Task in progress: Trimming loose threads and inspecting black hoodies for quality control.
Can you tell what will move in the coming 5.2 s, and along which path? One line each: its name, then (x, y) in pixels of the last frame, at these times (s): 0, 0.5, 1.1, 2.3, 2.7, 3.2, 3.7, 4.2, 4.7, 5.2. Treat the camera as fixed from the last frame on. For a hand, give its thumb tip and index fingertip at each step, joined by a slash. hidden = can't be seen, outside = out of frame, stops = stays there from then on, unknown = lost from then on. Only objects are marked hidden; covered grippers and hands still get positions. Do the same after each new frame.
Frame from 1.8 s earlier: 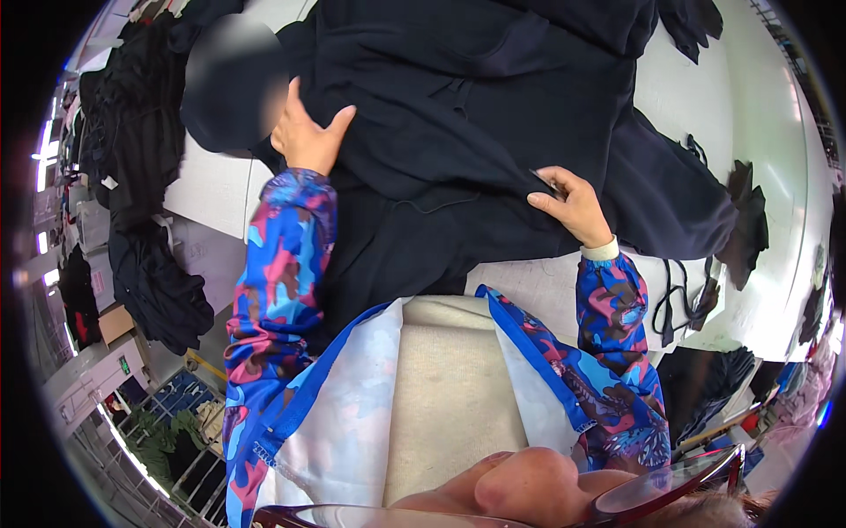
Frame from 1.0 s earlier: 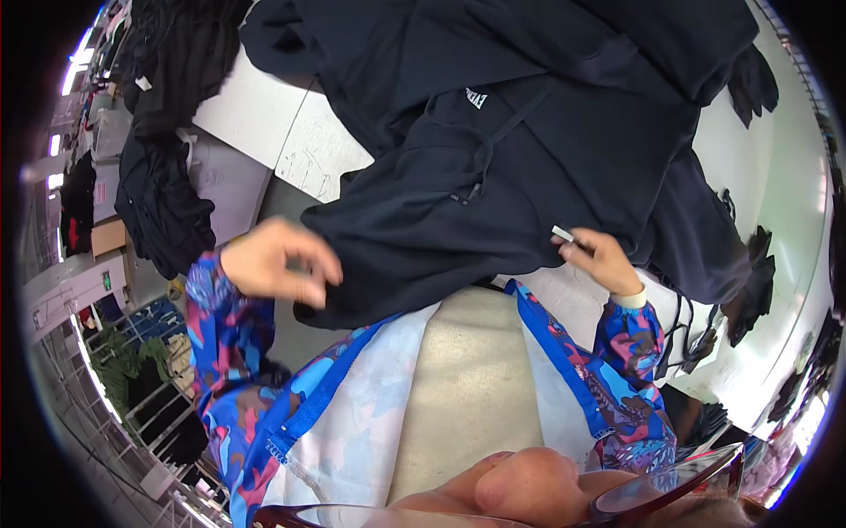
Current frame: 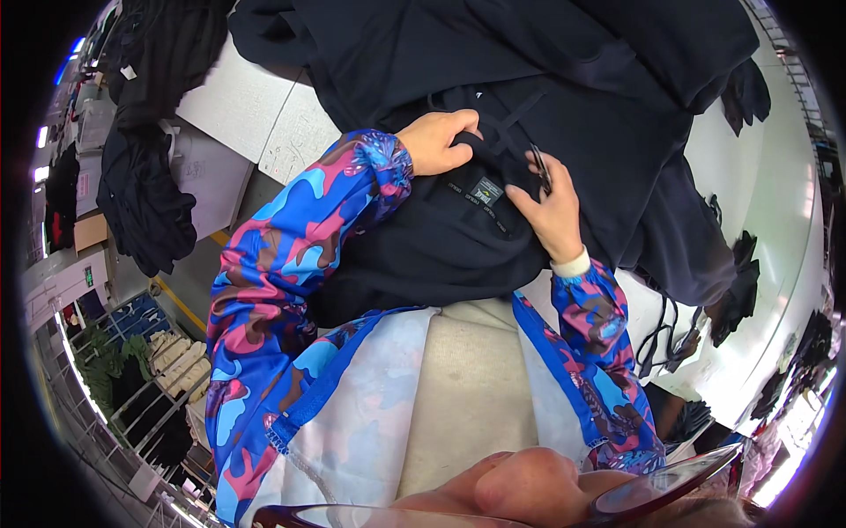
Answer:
metal thread snips: (542, 169) (540, 141) (508, 198) (514, 154) (507, 151) (547, 153) (548, 159) (540, 218) (525, 228) (472, 220)
black Everlast hoodie: (529, 172) (535, 161) (536, 157) (534, 153) (533, 158) (531, 159) (535, 158) (524, 161) (521, 164) (514, 167)
left hand: (460, 149)/(459, 137) (489, 125)/(489, 116) (494, 122)/(494, 125) (490, 115)/(494, 123) (493, 114)/(495, 123) (491, 117)/(498, 122) (490, 119)/(499, 125) (428, 217)/(443, 207) (425, 240)/(431, 233) (316, 373)/(301, 357)
right hand: (517, 188)/(531, 166) (521, 158)/(518, 153) (502, 199)/(497, 182) (503, 164)/(519, 143) (500, 159)/(514, 143) (539, 155)/(547, 144) (522, 173)/(529, 156) (531, 226)/(527, 205) (518, 236)/(510, 219) (481, 233)/(472, 214)

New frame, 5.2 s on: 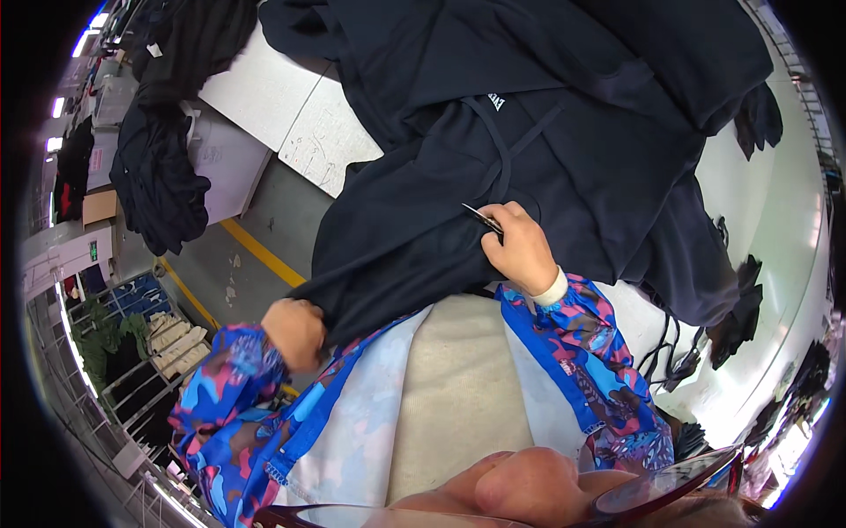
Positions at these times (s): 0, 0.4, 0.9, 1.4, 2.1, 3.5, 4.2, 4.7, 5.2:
metal thread snips: (485, 220) (550, 170) (656, 108) (527, 266) (575, 245) (504, 192) (630, 227) (613, 232) (584, 274)
black Everlast hoodie: (529, 172) (546, 156) (535, 141) (551, 143) (546, 154) (548, 149) (528, 128) (574, 131) (571, 143)
left hand: (320, 356)/(307, 339) (363, 312)/(338, 290) (448, 101)/(446, 93) (510, 222)/(515, 187) (493, 208)/(494, 195) (418, 138)/(426, 126) (483, 52)/(488, 69) (592, 231)/(594, 221) (552, 255)/(545, 245)
right hand: (493, 233)/(486, 215) (547, 183)/(541, 178) (641, 99)/(648, 110) (518, 256)/(528, 246) (530, 257)/(552, 212) (499, 189)/(502, 180) (615, 227)/(618, 218) (588, 225)/(601, 208) (559, 261)/(577, 245)

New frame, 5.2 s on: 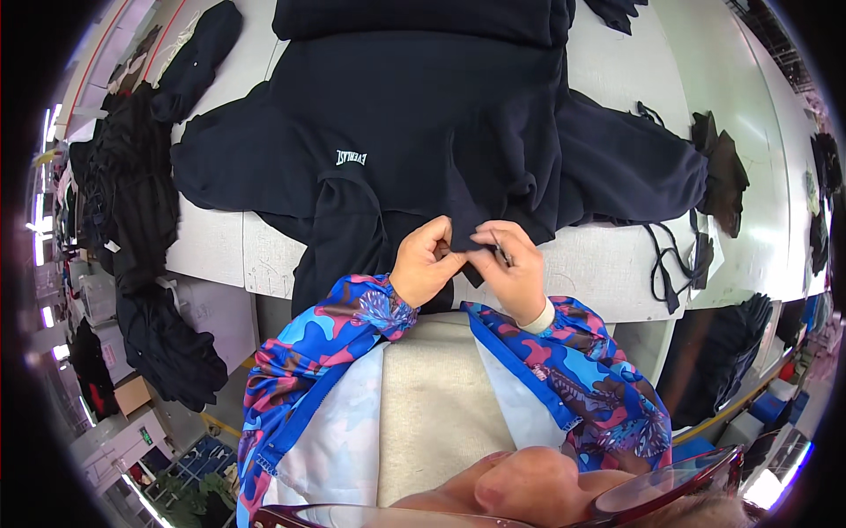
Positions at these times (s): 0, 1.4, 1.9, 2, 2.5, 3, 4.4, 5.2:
metal thread snips: (501, 249) (786, 252) (741, 94) (718, 56) outside (568, 189) (441, 203) (430, 150)
black Everlast hoodie: (416, 152) (436, 159) (421, 150) (424, 143) (430, 139) (450, 244) hidden hidden
black Everlast hoodie: (423, 16) (423, 16) (423, 16) outside outside (434, 88) (422, 157) (417, 146)
left hand: (467, 250)/(452, 247) (402, 242)/(396, 216) (403, 246)/(383, 224) (403, 252)/(381, 229) (404, 255)/(384, 234) (391, 235)/(374, 222) (411, 227)/(422, 209) (353, 190)/(335, 195)
right hand: (470, 253)/(478, 229) (780, 240)/(779, 242) outside outside outside (569, 211)/(562, 197) (425, 211)/(422, 192) (424, 179)/(420, 159)

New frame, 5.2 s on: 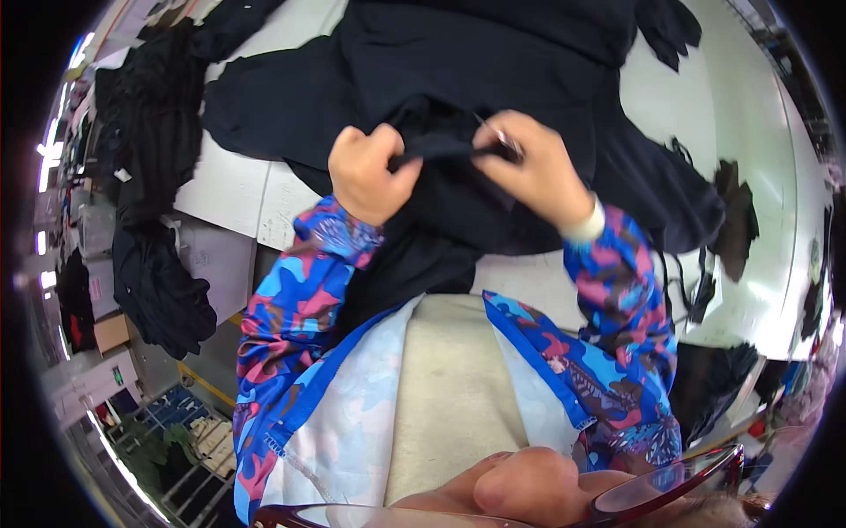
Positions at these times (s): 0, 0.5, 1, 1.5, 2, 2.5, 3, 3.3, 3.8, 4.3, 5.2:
metal thread snips: (500, 137) (495, 234) (509, 237) (493, 210) (502, 220) (518, 212) (501, 224) (487, 225) (485, 225) (511, 218) (497, 215)
left hand: (409, 158)/(392, 159) (400, 208)/(389, 206) (434, 259)/(434, 265) (447, 235)/(457, 243) (434, 217)/(446, 247) (432, 210)/(457, 230) (437, 210)/(462, 232) (441, 213)/(465, 236) (439, 220)/(469, 241) (434, 225)/(467, 238) (425, 228)/(459, 233)
right hand: (487, 162)/(489, 143) (481, 233)/(475, 220) (484, 235)/(483, 220) (463, 230)/(455, 197) (469, 217)/(469, 208) (480, 221)/(485, 213) (489, 234)/(504, 216) (476, 243)/(495, 216) (473, 237)/(492, 219) (498, 230)/(507, 216) (485, 225)/(494, 201)

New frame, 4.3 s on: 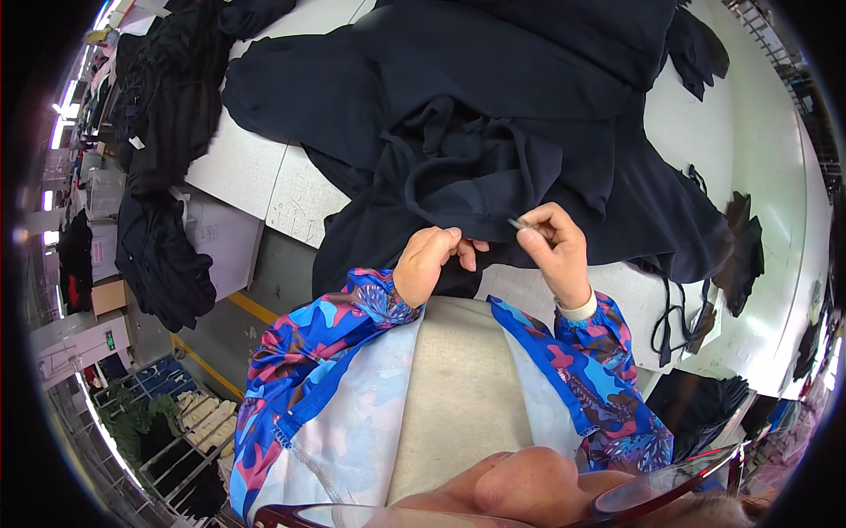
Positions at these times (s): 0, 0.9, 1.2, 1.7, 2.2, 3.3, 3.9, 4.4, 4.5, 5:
metal thread snips: (526, 228) (513, 223) (497, 222) (491, 222) (522, 223) (393, 316) (482, 192) (492, 196) (492, 187) (412, 190)
black Everlast hoodie: (492, 143) (492, 142) (493, 143) (491, 144) (489, 138) (468, 166) (469, 148) (453, 158) (451, 157) (452, 146)
left hand: (450, 227)/(481, 243) (440, 229)/(473, 237) (442, 232)/(475, 238) (442, 233)/(475, 240) (471, 245)/(460, 213) (296, 245)/(302, 233) (429, 242)/(430, 230) (378, 197)/(371, 196) (385, 207)/(377, 201) (389, 202)/(379, 195)
right hand: (513, 239)/(523, 226) (501, 233)/(511, 209) (490, 236)/(500, 210) (487, 232)/(492, 215) (500, 225)/(506, 207) (389, 329)/(382, 315) (471, 194)/(465, 185) (478, 200)/(472, 196) (474, 187)/(475, 181) (408, 199)/(417, 184)

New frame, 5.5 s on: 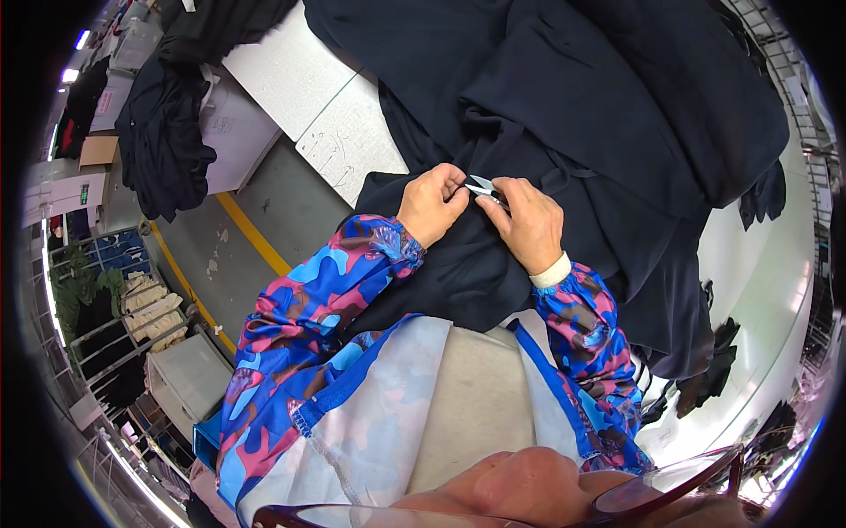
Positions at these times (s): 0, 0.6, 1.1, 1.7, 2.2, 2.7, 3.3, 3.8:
metal thread snips: (484, 189) (483, 189) (499, 188) (691, 221) (713, 222) (619, 256) (562, 253) (589, 263)
black Everlast hoodie: (549, 165) (547, 169) (549, 171) (564, 171) (553, 167) (570, 181) (565, 178) (564, 176)
left hand: (463, 189)/(459, 179) (465, 194)/(451, 163) (468, 192)/(454, 163) (435, 174)/(421, 176) (436, 116)/(431, 98) (525, 184)/(529, 167) (532, 250)/(558, 212) (543, 243)/(553, 236)
right hand: (483, 201)/(500, 187) (480, 200)/(497, 191) (495, 195)/(510, 191) (684, 207)/(676, 212) (706, 215)/(704, 222) (602, 249)/(615, 245) (540, 248)/(556, 235) (563, 261)/(579, 252)

